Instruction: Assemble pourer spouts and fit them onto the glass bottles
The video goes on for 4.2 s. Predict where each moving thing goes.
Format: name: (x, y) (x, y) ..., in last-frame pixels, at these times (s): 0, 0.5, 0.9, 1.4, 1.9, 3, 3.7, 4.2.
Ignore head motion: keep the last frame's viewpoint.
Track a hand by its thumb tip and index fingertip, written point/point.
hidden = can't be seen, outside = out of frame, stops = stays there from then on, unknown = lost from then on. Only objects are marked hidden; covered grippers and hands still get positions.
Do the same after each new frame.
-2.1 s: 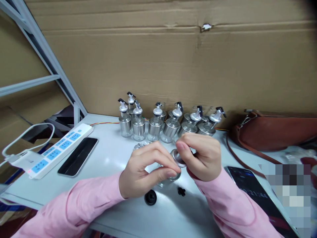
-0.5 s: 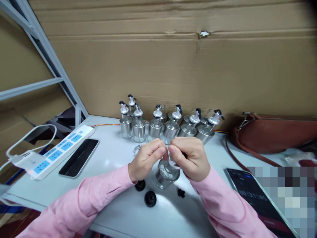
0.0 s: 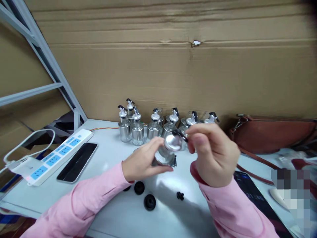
glass bottle with steel sleeve: (164, 155) (141, 130) (144, 122) (147, 122) stops
assembled silver and black pourer spout: (175, 141) (140, 110) (143, 106) stops
silver spout body: hidden hidden hidden hidden hidden (164, 158) (164, 181) (161, 174)
left hand: (174, 170)/(172, 145) (148, 130)/(142, 121) (144, 130)/(140, 122) (143, 129)/(140, 117) (137, 145)/(134, 130) (147, 156)/(147, 144) (161, 184)/(166, 184) (161, 185)/(165, 178)
right hand: (192, 133)/(185, 138) (211, 133)/(192, 135) (190, 139)/(177, 140) (187, 136)/(176, 141) (168, 138)/(167, 141) (166, 161)/(166, 160) (162, 185)/(165, 179) (178, 183)/(178, 189)

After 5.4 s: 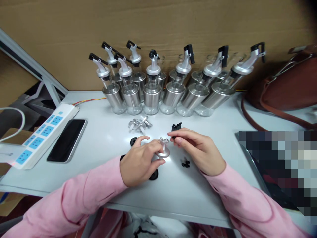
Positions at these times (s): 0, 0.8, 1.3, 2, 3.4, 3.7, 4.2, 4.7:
silver spout body: (163, 149) (167, 152) (167, 152) (170, 155) (178, 142) (181, 140) (186, 147) (179, 152)
black ribbed rubber stopper: (154, 175) (154, 175) (154, 175) (154, 175) (154, 175) (153, 174) (164, 155) (161, 150)
small black spout cap: (173, 138) (175, 144) (174, 142) (177, 145) (188, 132) (190, 129) (190, 133) (182, 141)
left hand: (162, 158)/(164, 154) (167, 164)/(168, 158) (169, 164)/(168, 155) (171, 166)/(169, 158) (170, 195)/(166, 162) (153, 177)/(151, 172) (163, 160)/(163, 154) (161, 155)/(160, 151)
right hand: (174, 138)/(168, 135) (177, 139)/(173, 142) (179, 135)/(169, 133) (178, 144)/(167, 146) (181, 136)/(172, 137) (183, 132)/(176, 134) (185, 137)/(179, 142) (177, 148)/(172, 151)

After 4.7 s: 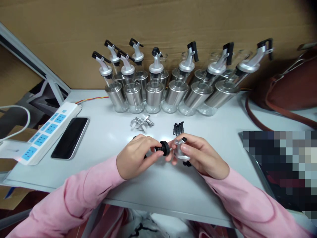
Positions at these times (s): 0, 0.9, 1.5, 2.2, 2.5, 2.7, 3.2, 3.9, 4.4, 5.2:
silver spout body: (181, 150) (185, 148) (178, 139) (174, 145) (175, 147) (170, 141) (168, 140) (169, 144) stops
black ribbed rubber stopper: (163, 149) (166, 147) (168, 149) (168, 151) (169, 157) (166, 151) (166, 151) (166, 154) stops
small black spout cap: (184, 139) (193, 136) hidden hidden hidden (178, 132) hidden hidden hidden hidden
left hand: (163, 153)/(162, 149) (160, 150)/(163, 148) (163, 153)/(164, 149) (164, 154)/(164, 149) (167, 160)/(177, 146) (166, 158)/(170, 141) (165, 159)/(169, 139) (168, 164)/(169, 144) (169, 160)/(169, 145) (170, 162)/(169, 145)
right hand: (179, 147)/(174, 149) (186, 142)/(179, 143) (181, 134)/(175, 134) (177, 139)/(171, 142) (175, 145)/(169, 145) (175, 150)/(173, 132) (169, 156)/(171, 143) (172, 155)/(174, 149) (172, 154)/(173, 150) (173, 157)/(170, 142)

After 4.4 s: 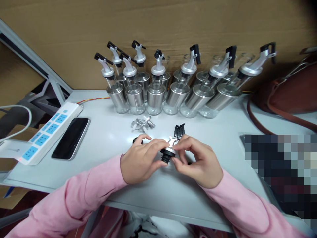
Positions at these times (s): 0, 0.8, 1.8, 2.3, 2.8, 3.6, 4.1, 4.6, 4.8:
silver spout body: (170, 146) (171, 148) (165, 147) (164, 149) (163, 151) (164, 154) (167, 146) (161, 146) (162, 146)
black ribbed rubber stopper: (167, 155) (168, 156) (167, 156) (165, 157) (165, 160) (165, 162) (166, 155) (159, 157) (159, 157)
left hand: (170, 163)/(170, 147) (171, 165)/(170, 147) (162, 162)/(163, 154) (160, 163)/(159, 158) (160, 165)/(156, 161) (160, 165)/(159, 162) (168, 161)/(167, 148) (160, 160)/(166, 151) (159, 160)/(165, 152)
right hand: (173, 156)/(174, 153) (174, 159)/(171, 145) (173, 164)/(167, 149) (173, 165)/(163, 150) (172, 168)/(163, 155) (172, 169)/(165, 160) (171, 159)/(174, 152) (176, 145)/(177, 146) (176, 143)/(177, 142)

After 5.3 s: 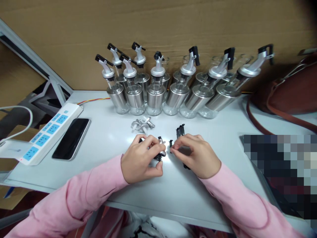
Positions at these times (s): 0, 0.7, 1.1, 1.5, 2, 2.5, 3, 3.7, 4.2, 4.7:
silver spout body: (162, 147) (164, 149) (166, 151) (166, 151) (166, 151) (163, 148) (163, 152) (163, 151) (163, 153) (164, 153)
small black spout cap: (159, 138) (166, 141) (167, 141) (168, 140) (168, 140) (168, 138) (166, 141) (168, 142) hidden hidden
left hand: (159, 159)/(165, 151) (161, 156)/(166, 154) (164, 157)/(167, 154) (167, 159)/(168, 153) (168, 160)/(167, 152) (159, 153)/(169, 141) (161, 157)/(164, 153) (161, 154)/(170, 135) (163, 156)/(172, 142) (166, 159)/(170, 140)
right hand: (174, 148)/(175, 150) (175, 151)/(175, 153) (176, 142)/(180, 145) (173, 143)/(180, 147) (172, 146)/(178, 148) (169, 150)/(173, 150) (175, 142)/(180, 143) (169, 151)/(172, 143) (167, 155)/(173, 152) (169, 154)/(173, 151)

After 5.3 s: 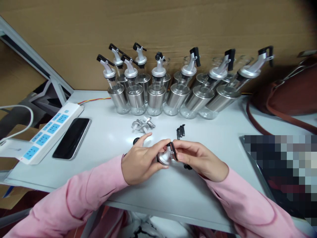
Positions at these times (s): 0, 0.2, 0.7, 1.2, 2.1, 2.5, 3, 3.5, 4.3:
silver spout body: (165, 156) (166, 157) (166, 157) (165, 155) (165, 154) (168, 150) (197, 144) (202, 150) (203, 142)
black plastic spout lever: (173, 149) (172, 151) (172, 152) (171, 148) (171, 147) (176, 143) (203, 137) (209, 143) (211, 133)
left hand: (168, 164)/(173, 140) (169, 164)/(172, 141) (168, 162)/(171, 141) (168, 162)/(171, 135) (167, 161)/(173, 141) (170, 163)/(172, 140) (158, 79)/(161, 78) (167, 72)/(166, 61) unknown
right hand: (174, 155)/(165, 153) (174, 156)/(166, 155) (172, 156)/(168, 153) (171, 155)/(168, 153) (170, 154)/(168, 153) (176, 149)/(169, 146) (200, 127)/(200, 143) (203, 133)/(207, 148) (207, 131)/(201, 137)

